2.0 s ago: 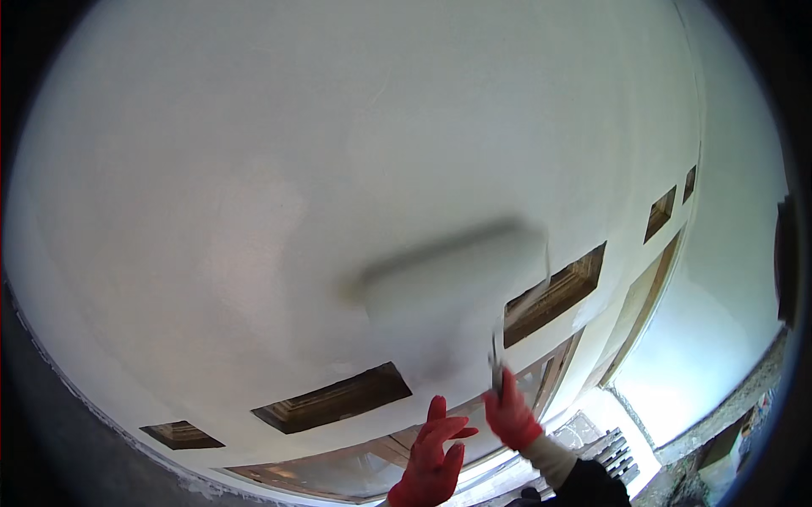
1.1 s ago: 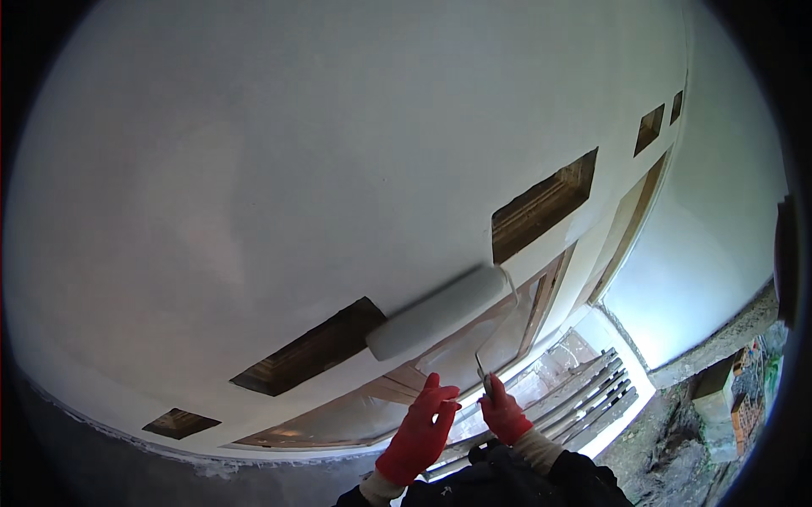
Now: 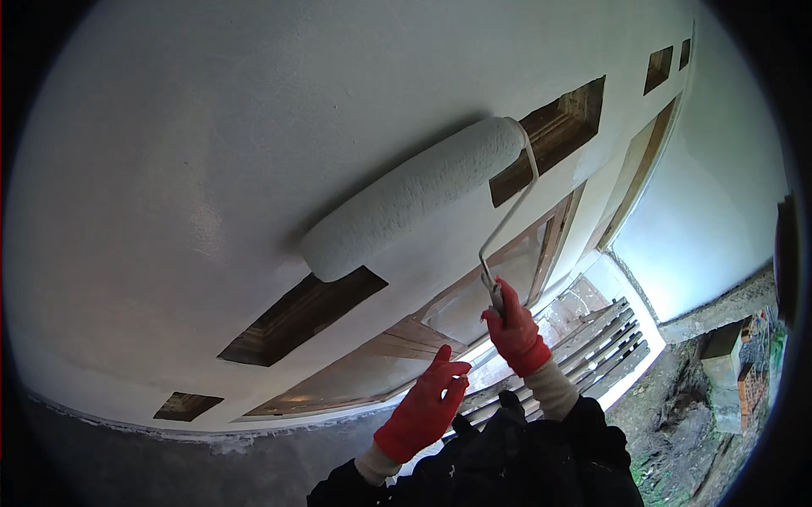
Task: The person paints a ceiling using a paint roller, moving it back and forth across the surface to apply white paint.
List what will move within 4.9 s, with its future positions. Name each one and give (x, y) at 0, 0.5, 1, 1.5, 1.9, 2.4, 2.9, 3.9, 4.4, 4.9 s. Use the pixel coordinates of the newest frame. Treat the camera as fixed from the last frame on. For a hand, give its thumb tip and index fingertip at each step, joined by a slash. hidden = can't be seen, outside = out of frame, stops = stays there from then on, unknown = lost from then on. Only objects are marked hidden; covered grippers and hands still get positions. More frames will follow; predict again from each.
white paint roller with metal frame: (412, 198) (470, 302) (434, 284) (257, 343) (184, 341) (318, 379) (306, 380) (236, 368) (187, 345) (318, 387)
left hand: (464, 387)/(466, 373) (478, 394)/(482, 379) (459, 402)/(448, 374) (337, 418)/(308, 394) (261, 414)/(247, 395) (358, 418)/(366, 417) (345, 419)/(356, 419) (290, 410)/(303, 413) (246, 396)/(261, 396) (365, 426)/(365, 425)
right hand: (482, 320)/(498, 282) (521, 380)/(528, 364) (489, 389)/(490, 372) (339, 426)/(342, 389) (303, 450)/(279, 422) (392, 433)/(379, 411) (406, 429)/(397, 411) (359, 442)/(348, 419) (352, 463)/(343, 433) (385, 455)/(383, 434)

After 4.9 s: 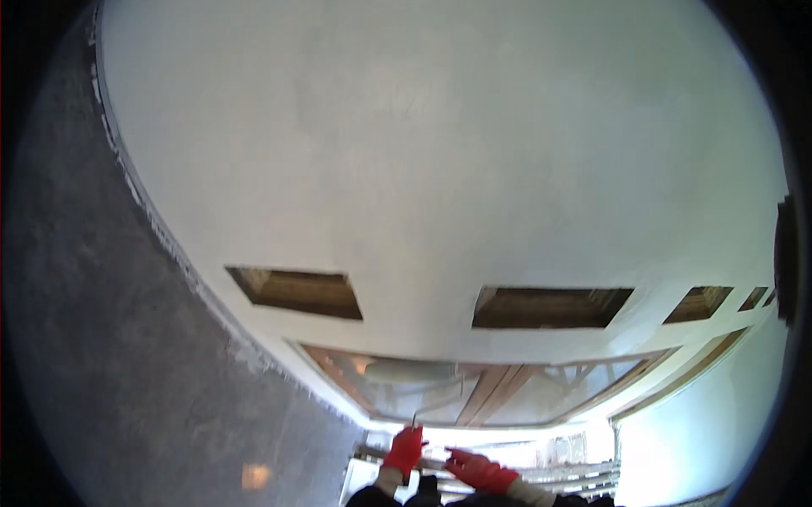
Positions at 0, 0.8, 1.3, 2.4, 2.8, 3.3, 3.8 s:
white paint roller with metal frame: (411, 373) (544, 301) (571, 182) (540, 274) (577, 1) (579, 74) hidden
left hand: (427, 433)/(423, 432) (546, 395)/(541, 380) (553, 375)/(554, 342) (497, 391)/(503, 394) (515, 381)/(523, 378) (501, 370)/(503, 376) (481, 362)/(486, 368)
right hand: (449, 468)/(451, 449) (513, 420)/(541, 390) (572, 353)/(596, 319) (514, 393)/(546, 371) (596, 225)/(622, 194) (579, 276)/(600, 250) outside

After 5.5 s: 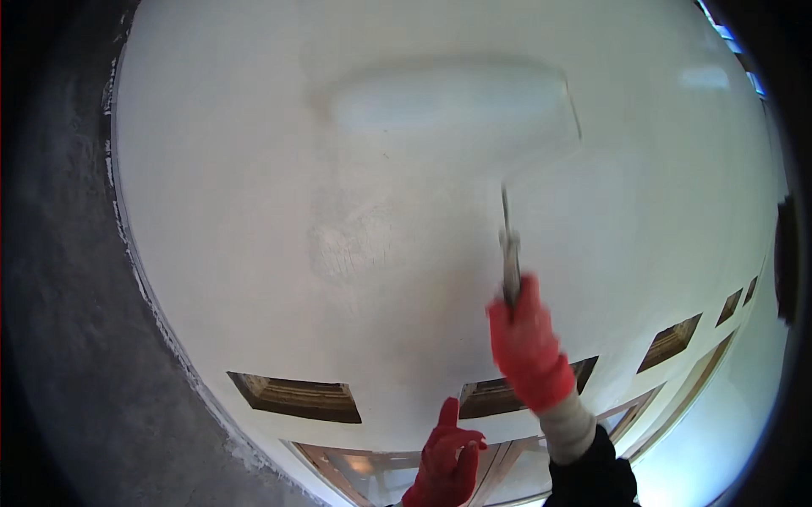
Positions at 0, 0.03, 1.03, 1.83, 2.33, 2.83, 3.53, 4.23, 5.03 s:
white paint roller with metal frame: (449, 99) (433, 68) (587, 354) (621, 224) (655, 134) (572, 405) (564, 430) (638, 349) (646, 328)
left hand: (471, 442)/(477, 443) (467, 441)/(474, 440) (517, 456)/(521, 451) (647, 405)/(656, 395) (650, 411)/(660, 402) (612, 436)/(616, 428) (599, 445)/(607, 438) (635, 427)/(640, 422) (681, 383)/(685, 380)
right hand: (493, 331)/(510, 315) (486, 299)/(503, 286) (569, 462)/(574, 449) (638, 346)/(642, 344) (670, 272)/(670, 276) (577, 469)/(583, 467) (573, 494)/(575, 497) (633, 431)/(628, 435) (651, 392)/(649, 395)

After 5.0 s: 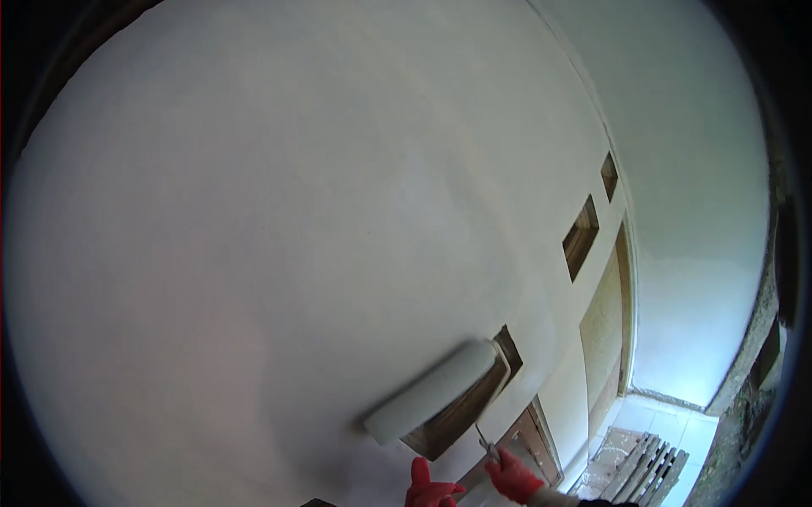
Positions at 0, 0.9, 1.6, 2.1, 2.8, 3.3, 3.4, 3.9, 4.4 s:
white paint roller with metal frame: (431, 392) (448, 303) (479, 295) (465, 252) (464, 282) (425, 201) (428, 194) (473, 279) outside
left hand: (446, 494)/(452, 489) (476, 467)/(480, 461) (452, 484)/(458, 481) (462, 487)/(467, 482) (501, 458)/(507, 454) (522, 378)/(510, 359) (518, 347)/(508, 333) (544, 314)/(549, 310) (450, 395)/(443, 368)
right hand: (483, 456)/(490, 452) (516, 376)/(518, 380) (535, 367)/(534, 374) (533, 336)/(531, 347) (535, 357)/(538, 358) (520, 305)/(521, 312) (518, 300)/(519, 308) (568, 363)/(563, 336) (328, 23)/(321, 6)

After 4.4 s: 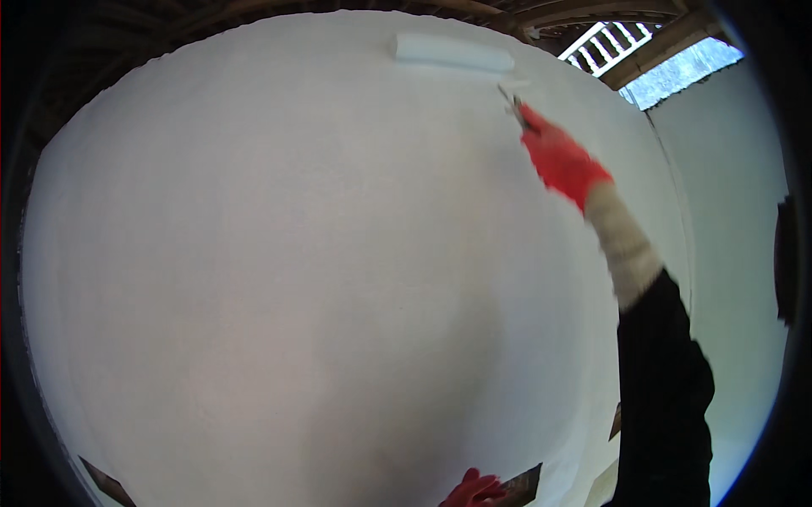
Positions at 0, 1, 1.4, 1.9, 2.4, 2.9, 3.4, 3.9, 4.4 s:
white paint roller with metal frame: (454, 53) (499, 434) (458, 223) (378, 8) (423, 258) (428, 256) (458, 490) (444, 465) (296, 68)
left hand: (490, 504)/(492, 480) outside outside outside/(322, 498) outside outside outside outside outside
right hand: (530, 136)/(524, 111) outside/(537, 494) (543, 380)/(548, 333) (406, 50)/(409, 38) (490, 429)/(503, 388) (490, 437)/(510, 390) outside outside (392, 157)/(397, 126)

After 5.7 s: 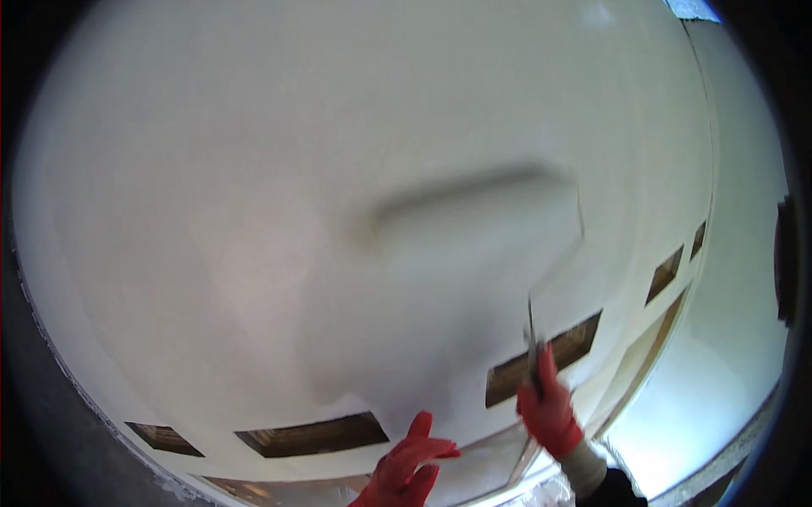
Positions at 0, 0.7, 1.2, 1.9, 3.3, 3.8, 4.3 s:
white paint roller with metal frame: (473, 221) (463, 379) (448, 421) (449, 419) outside (434, 303) outside
left hand: (428, 461)/(441, 449) (330, 489)/(348, 485) (323, 493)/(342, 492) (344, 502)/(361, 500) (321, 493)/(336, 484) (146, 427)/(158, 414) (81, 321)/(72, 299)
right hand: (519, 390)/(536, 344) (473, 478)/(496, 454) (455, 501)/(477, 480) (470, 499)/(487, 478) (422, 168)/(444, 111) (461, 444)/(484, 409) outside

